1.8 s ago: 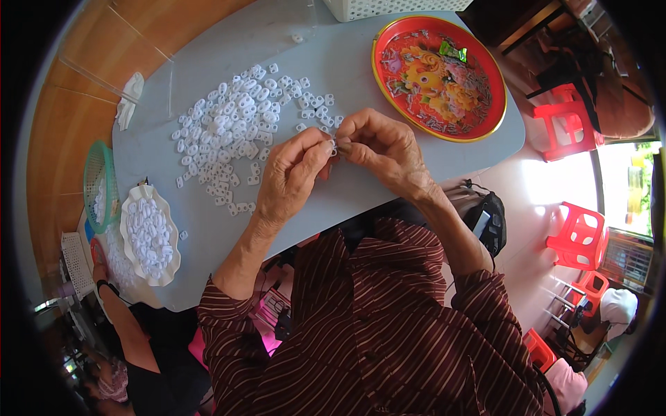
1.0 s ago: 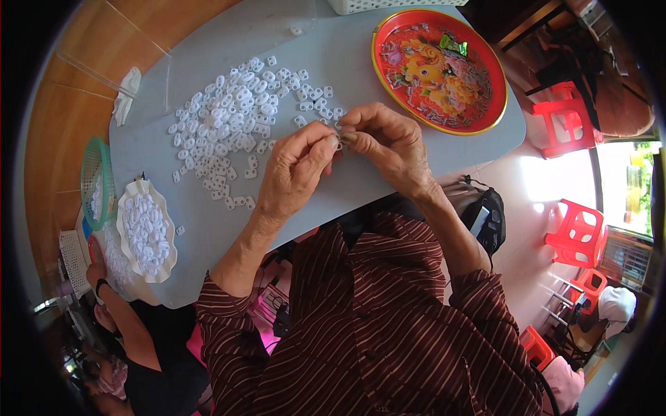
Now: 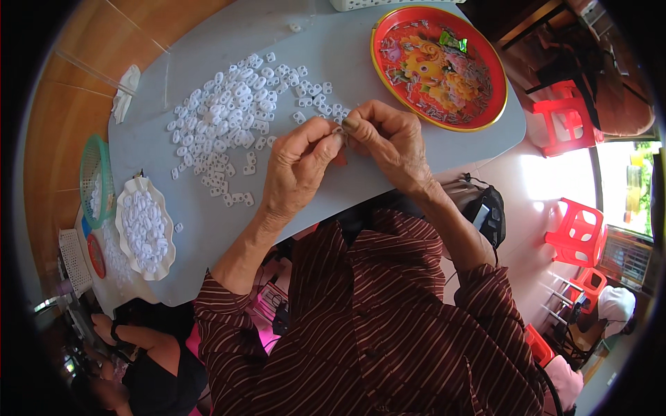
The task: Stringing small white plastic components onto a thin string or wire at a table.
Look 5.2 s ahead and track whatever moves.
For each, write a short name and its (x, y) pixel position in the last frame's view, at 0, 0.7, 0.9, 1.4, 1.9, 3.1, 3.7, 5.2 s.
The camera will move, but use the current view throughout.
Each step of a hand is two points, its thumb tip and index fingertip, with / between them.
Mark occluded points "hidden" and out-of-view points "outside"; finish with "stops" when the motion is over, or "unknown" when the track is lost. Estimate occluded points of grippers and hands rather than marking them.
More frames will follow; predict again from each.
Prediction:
white plastic cap piece: hidden hidden hidden hidden (311, 130) (335, 127) (336, 127) (341, 140)
left hand: (340, 136)/(338, 140) (340, 132)/(347, 136) (336, 134)/(346, 131) (267, 148)/(272, 135) (302, 132)/(305, 129) (328, 124)/(327, 133) (329, 126)/(326, 134) (327, 134)/(329, 141)
right hand: (349, 123)/(349, 128) (349, 125)/(350, 128) (347, 128)/(350, 127) (351, 127)/(351, 125) (344, 140)/(339, 133) (345, 138)/(339, 119) (346, 138)/(341, 119) (339, 149)/(341, 135)

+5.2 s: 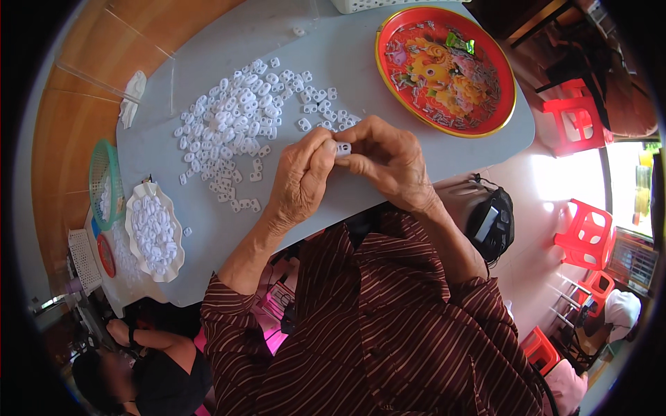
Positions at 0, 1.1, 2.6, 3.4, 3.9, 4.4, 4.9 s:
white plastic base piece: hidden hidden (310, 125) (309, 136) (315, 137) (319, 135) (324, 138)
left hand: (330, 143)/(332, 149) (332, 140)/(329, 143) (299, 123)/(311, 120) (302, 137)/(312, 139) (307, 138)/(314, 143) (313, 134)/(322, 140) (321, 139)/(323, 140)
right hand: (341, 158)/(343, 144) outside (325, 124)/(318, 113) (432, 77)/(430, 70) (453, 78)/(447, 74) (363, 129)/(357, 118) (339, 132)/(335, 116)

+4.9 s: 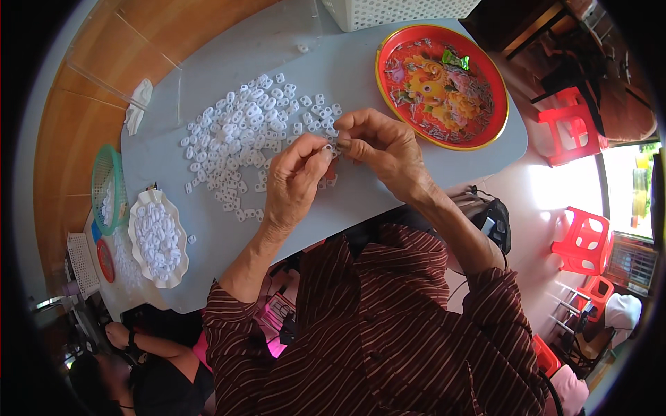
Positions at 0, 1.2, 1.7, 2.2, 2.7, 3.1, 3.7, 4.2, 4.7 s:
white plastic base piece: (329, 150) (335, 149) (336, 149) (338, 150) (344, 141) (339, 147) (335, 148) (340, 152) (341, 145)
left hand: (326, 151)/(328, 152) (334, 152)/(335, 154) (336, 154)/(335, 158) (335, 152)/(336, 154) (301, 134)/(297, 128) (282, 129)/(277, 125) (280, 128)/(277, 126) (326, 146)/(331, 151) (320, 128)/(329, 135)
right hand: (343, 144)/(340, 130) (349, 145)/(346, 129) (341, 144)/(345, 145) (342, 143)/(345, 149) (345, 146)/(345, 146) (339, 153)/(340, 148) (336, 155)/(337, 150) (341, 148)/(338, 143) (351, 142)/(344, 140)

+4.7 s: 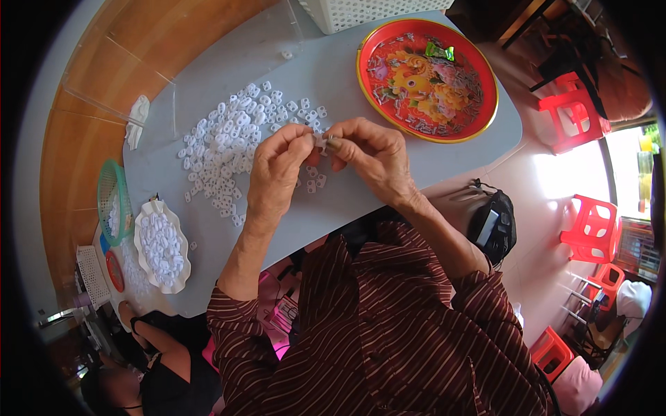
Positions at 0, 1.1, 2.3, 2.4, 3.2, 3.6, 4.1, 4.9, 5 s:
white plastic cap piece: (317, 139) (320, 140) (331, 155) (330, 155) (333, 144) hidden hidden hidden hidden
left hand: (305, 132)/(315, 138) (311, 141)/(311, 141) (317, 143)/(321, 152) (317, 144)/(321, 152) (326, 148)/(326, 159) (323, 146)/(329, 153) (326, 144)/(325, 147) (331, 146)/(330, 152) (333, 147)/(330, 154)
right hand: (334, 143)/(329, 142) (335, 155)/(331, 134) (326, 166)/(333, 148) (326, 168)/(333, 149) (337, 149)/(334, 144) outside (278, 79)/(273, 75) (303, 97)/(298, 95) (304, 105)/(298, 103)

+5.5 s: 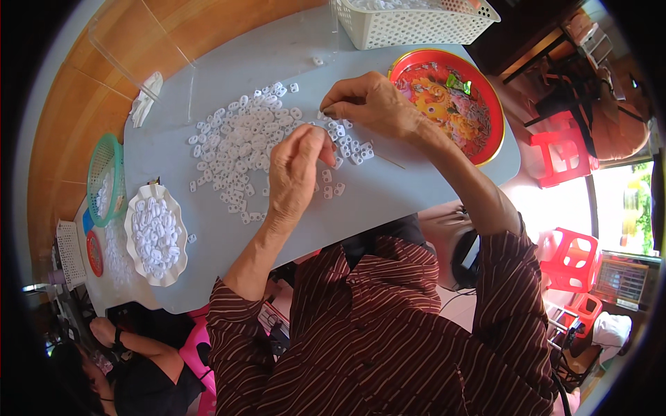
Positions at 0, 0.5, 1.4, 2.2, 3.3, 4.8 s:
white plastic base piece: (322, 114) (328, 127) (330, 148) (337, 154) (338, 154) (347, 155)
small metal clip: hidden hidden hidden hidden (455, 102) (354, 153)
left hand: (321, 129)/(331, 143) (327, 132)/(332, 138) (325, 150)/(328, 164) (331, 154)/(332, 167) (335, 156)/(337, 166) (345, 154)/(344, 163)
right hand: (333, 112)/(327, 108) (337, 126)/(336, 130) (471, 109)/(466, 102) (466, 118)/(463, 116) (463, 114)/(463, 106) (361, 154)/(359, 135)

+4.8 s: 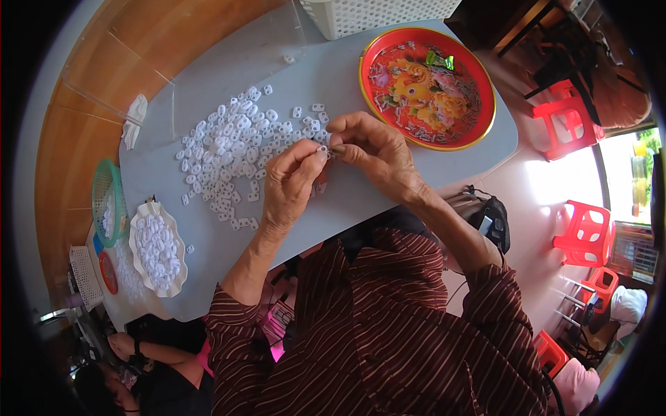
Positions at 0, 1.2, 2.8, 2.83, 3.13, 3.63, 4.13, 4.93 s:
white plastic base piece: (324, 152) (329, 152) (341, 149) (340, 149) (338, 152) (344, 142) (338, 146) (338, 144)
white plastic cap piece: hidden hidden hidden hidden hidden (315, 129) (331, 147) (324, 137)
left hand: (320, 152)/(321, 161) (327, 154)/(325, 163) (261, 117)/(261, 110) (260, 117)/(261, 110) (280, 118)/(282, 107) (311, 137)/(312, 130) (329, 149)/(329, 143) (319, 140)/(321, 137)
right hand: (338, 149)/(333, 130) (341, 151)/(337, 144) (346, 150)/(346, 150) (345, 151)/(345, 151) (341, 154)/(342, 152) (348, 144)/(347, 143) (346, 148)/(345, 146) (345, 151)/(341, 141)

